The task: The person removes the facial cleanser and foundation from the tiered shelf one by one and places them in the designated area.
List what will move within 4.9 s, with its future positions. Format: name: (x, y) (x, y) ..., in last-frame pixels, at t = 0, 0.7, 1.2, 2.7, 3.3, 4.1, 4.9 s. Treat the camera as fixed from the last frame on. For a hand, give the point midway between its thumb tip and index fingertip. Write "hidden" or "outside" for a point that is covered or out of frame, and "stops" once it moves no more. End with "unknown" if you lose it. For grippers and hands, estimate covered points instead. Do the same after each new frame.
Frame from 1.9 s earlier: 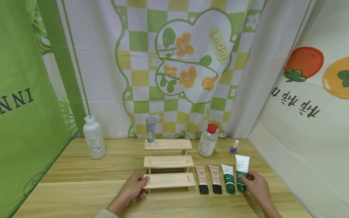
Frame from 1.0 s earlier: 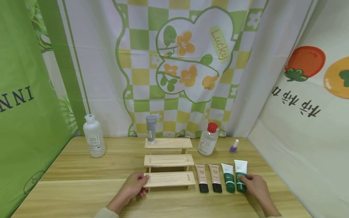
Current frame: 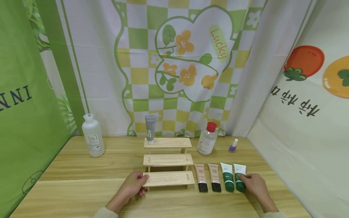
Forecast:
right hand: (241, 176) (241, 177) (243, 176) (215, 144) (180, 136) (159, 129) (154, 131)

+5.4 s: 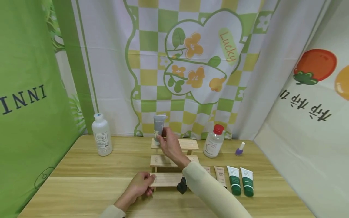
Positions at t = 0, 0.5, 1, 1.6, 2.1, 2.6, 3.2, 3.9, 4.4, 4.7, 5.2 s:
gray cleanser tube: (159, 129) (161, 131) (176, 132) (195, 141) (207, 146) (220, 152) (239, 158) (249, 163) (252, 165) (255, 166) (263, 168)
right hand: (161, 132) (163, 135) (177, 137) (195, 146) (208, 152) (222, 156) (239, 163) (250, 167) (253, 169) (256, 169) (264, 172)

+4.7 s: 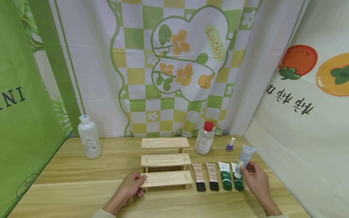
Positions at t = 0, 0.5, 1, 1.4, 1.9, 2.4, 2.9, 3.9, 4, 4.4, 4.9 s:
gray cleanser tube: (244, 160) (252, 163) (257, 167) (258, 169) (255, 172) (253, 172) (251, 173) (251, 175) stops
right hand: (245, 164) (252, 166) (258, 170) (259, 173) (257, 175) (256, 173) (255, 173) stops

